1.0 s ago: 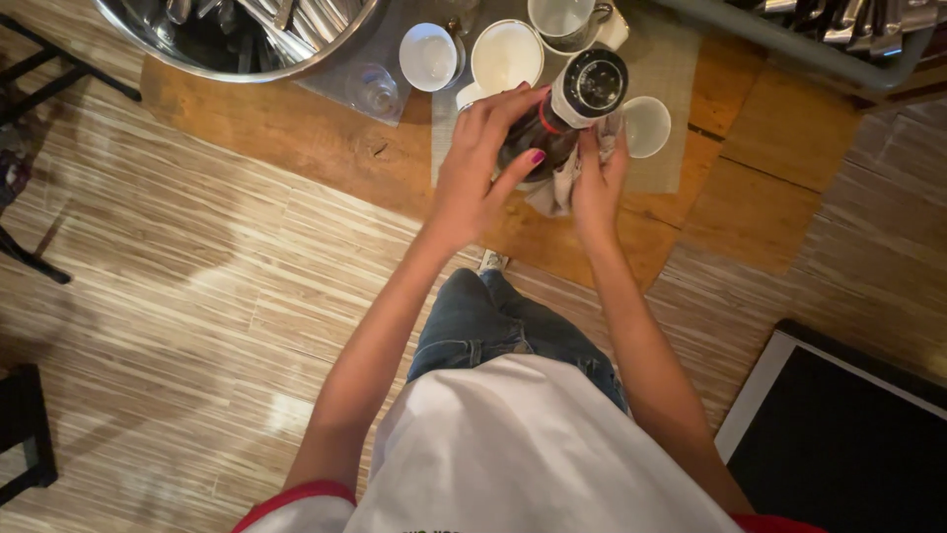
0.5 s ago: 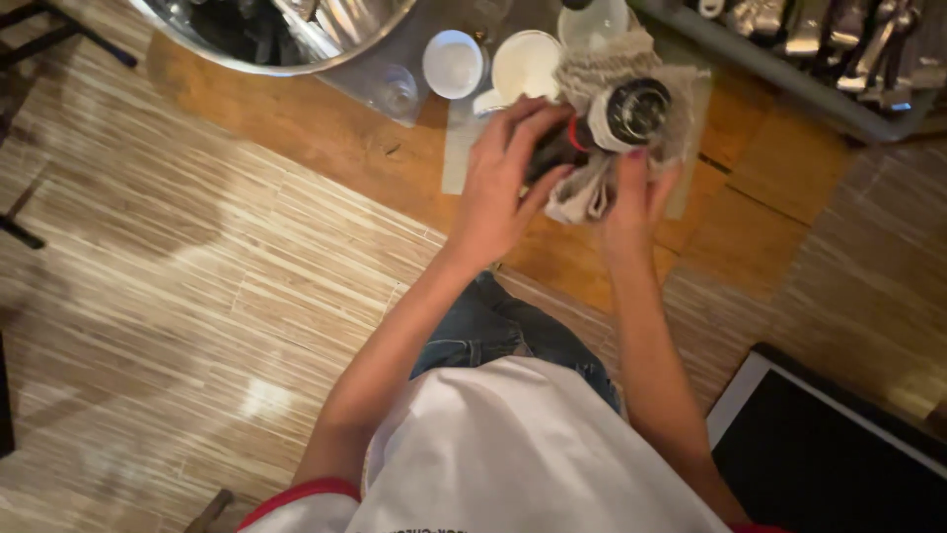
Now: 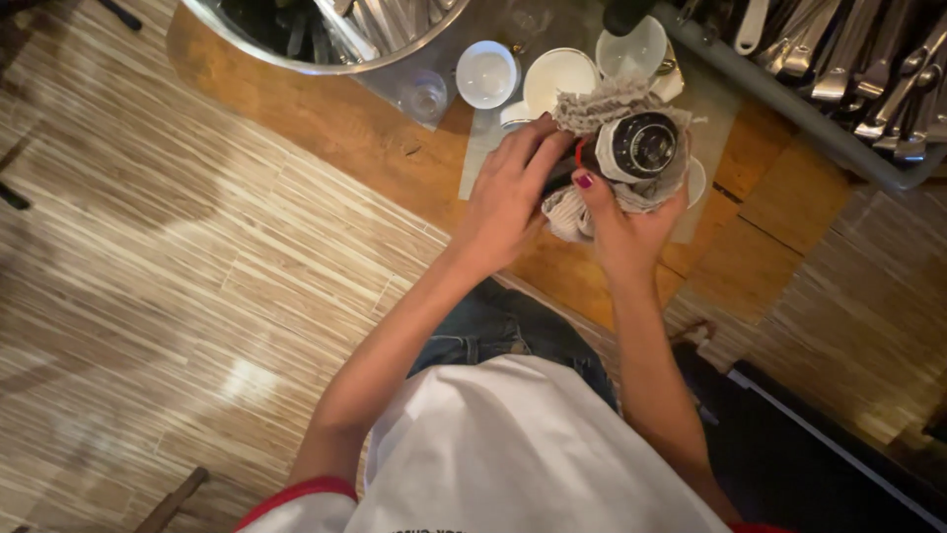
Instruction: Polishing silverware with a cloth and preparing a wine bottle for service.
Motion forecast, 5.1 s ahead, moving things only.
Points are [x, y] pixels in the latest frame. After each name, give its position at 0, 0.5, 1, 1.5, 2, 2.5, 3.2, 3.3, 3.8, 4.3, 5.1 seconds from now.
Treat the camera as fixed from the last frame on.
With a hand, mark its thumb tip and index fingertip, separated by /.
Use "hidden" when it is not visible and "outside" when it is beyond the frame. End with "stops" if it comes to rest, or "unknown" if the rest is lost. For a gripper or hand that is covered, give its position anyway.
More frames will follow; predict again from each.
dark wine bottle with foil top: [599, 152] [558, 152] [546, 138] [540, 145] [547, 145] [551, 146] [547, 166] [550, 166] stops
beige cloth: [614, 118] [574, 104] [571, 180] [566, 110] [583, 167] [618, 136] [584, 196] stops
left hand: [543, 202]/[568, 131] [531, 188]/[519, 127] [551, 183]/[523, 123] [524, 190]/[514, 126] [526, 191]/[523, 128] [527, 188]/[522, 125] [533, 205]/[513, 137] [537, 207]/[509, 143] [506, 189]/[513, 149] [512, 198]/[512, 139] [520, 211]/[527, 143]
right hand: [585, 178]/[647, 136] [571, 171]/[602, 141] [583, 141]/[584, 126] [573, 150]/[581, 126] [586, 156]/[586, 141] [598, 162]/[622, 152] [562, 196]/[561, 181] [566, 194]/[564, 181] [565, 205]/[570, 187] [568, 199]/[561, 194] [570, 201]/[573, 184]

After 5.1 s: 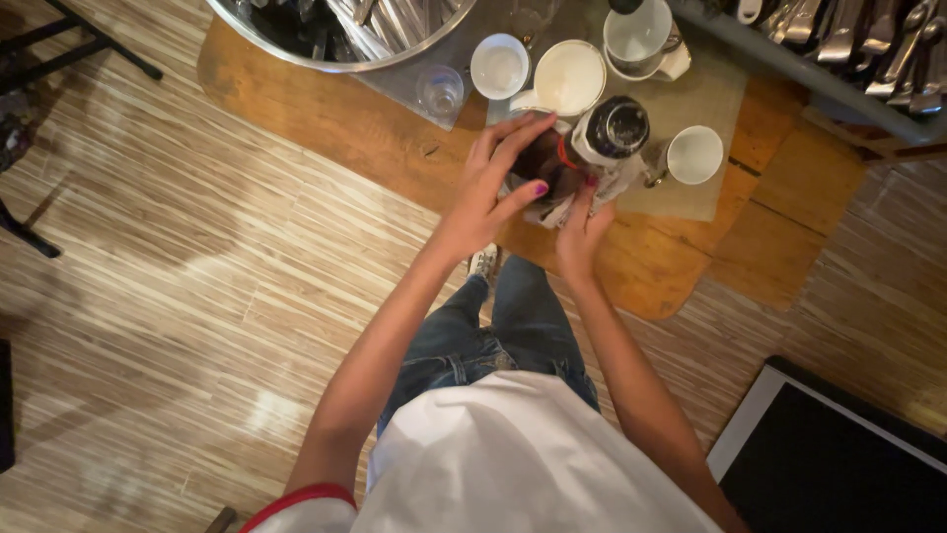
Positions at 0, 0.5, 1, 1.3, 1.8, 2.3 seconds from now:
dark wine bottle with foil top: [571, 151] [582, 162] [593, 162] [599, 173] [733, 214] outside
beige cloth: [607, 184] [675, 167] [617, 214] [615, 219] [742, 270] outside
left hand: [544, 186]/[545, 119] [565, 202]/[546, 134] [563, 201]/[567, 136] [558, 204]/[576, 139] [639, 266]/[682, 198] [946, 329]/outside
right hand: [587, 187]/[587, 172] [663, 186]/[704, 155] [582, 209]/[624, 136] [572, 196]/[616, 138] [718, 230]/[756, 201] outside

